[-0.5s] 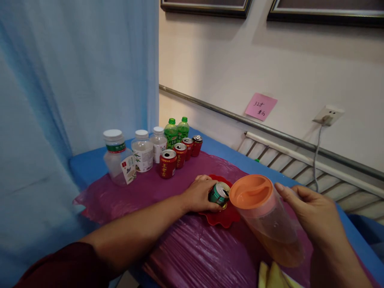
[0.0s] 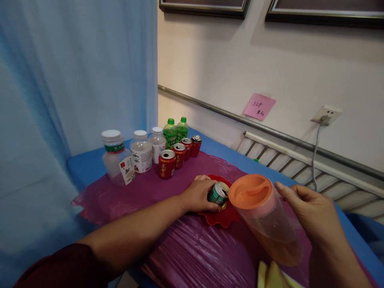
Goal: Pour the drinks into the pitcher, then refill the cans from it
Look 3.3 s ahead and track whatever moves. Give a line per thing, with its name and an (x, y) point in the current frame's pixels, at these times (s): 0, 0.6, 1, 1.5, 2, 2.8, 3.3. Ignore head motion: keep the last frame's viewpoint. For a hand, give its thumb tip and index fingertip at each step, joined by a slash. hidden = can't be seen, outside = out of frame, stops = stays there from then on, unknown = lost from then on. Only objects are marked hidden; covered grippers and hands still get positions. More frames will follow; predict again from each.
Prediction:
clear pitcher with orange lid: (266, 219) (262, 205) (267, 199) (274, 200) (279, 202) stops
green drink can: (218, 194) (218, 194) (218, 193) (219, 192) (220, 191) (222, 188) (223, 188)
left hand: (221, 212)/(222, 191) (221, 211)/(221, 190) (219, 209)/(222, 187) (217, 209)/(221, 186) (217, 206)/(220, 185) (220, 202)/(220, 173) (215, 198)/(219, 172)
right hand: (275, 185)/(291, 205) (291, 178)/(298, 198) (299, 179)/(302, 191) (306, 185)/(311, 196) (312, 184)/(311, 194) (263, 187)/(262, 182) (215, 195)/(226, 176)

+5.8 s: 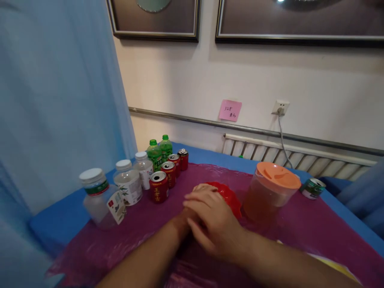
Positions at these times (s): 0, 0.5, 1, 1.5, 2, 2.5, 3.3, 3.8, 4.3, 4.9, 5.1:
red drink can with gold lettering: (159, 187) (153, 185) (211, 162) (223, 186) (220, 191) (221, 189) (218, 191) (217, 188) (215, 188) stops
right hand: (190, 221)/(179, 206) (150, 192)/(153, 178) (212, 175)/(221, 154) (225, 197)/(235, 175) (215, 198)/(235, 174) (221, 197)/(234, 175) (216, 199)/(231, 176) (220, 199)/(233, 176) (292, 174)/(303, 155) (302, 158)/(299, 160) (294, 167)/(283, 170)

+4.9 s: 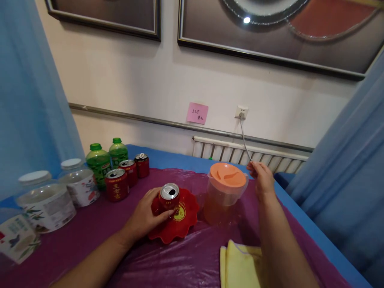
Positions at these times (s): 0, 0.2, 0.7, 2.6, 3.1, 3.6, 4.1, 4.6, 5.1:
clear pitcher with orange lid: (224, 193) (224, 193) (224, 194) hidden (211, 209) (210, 212) stops
red drink can with gold lettering: (169, 198) (169, 199) (168, 202) (175, 209) stops
left hand: (173, 210)/(169, 190) (173, 210)/(169, 190) (174, 212)/(170, 192) (178, 228)/(177, 200) (178, 229)/(178, 200) (179, 230)/(177, 204) stops
right hand: (252, 162)/(252, 164) (245, 171)/(239, 174) (241, 172)/(236, 174) unknown

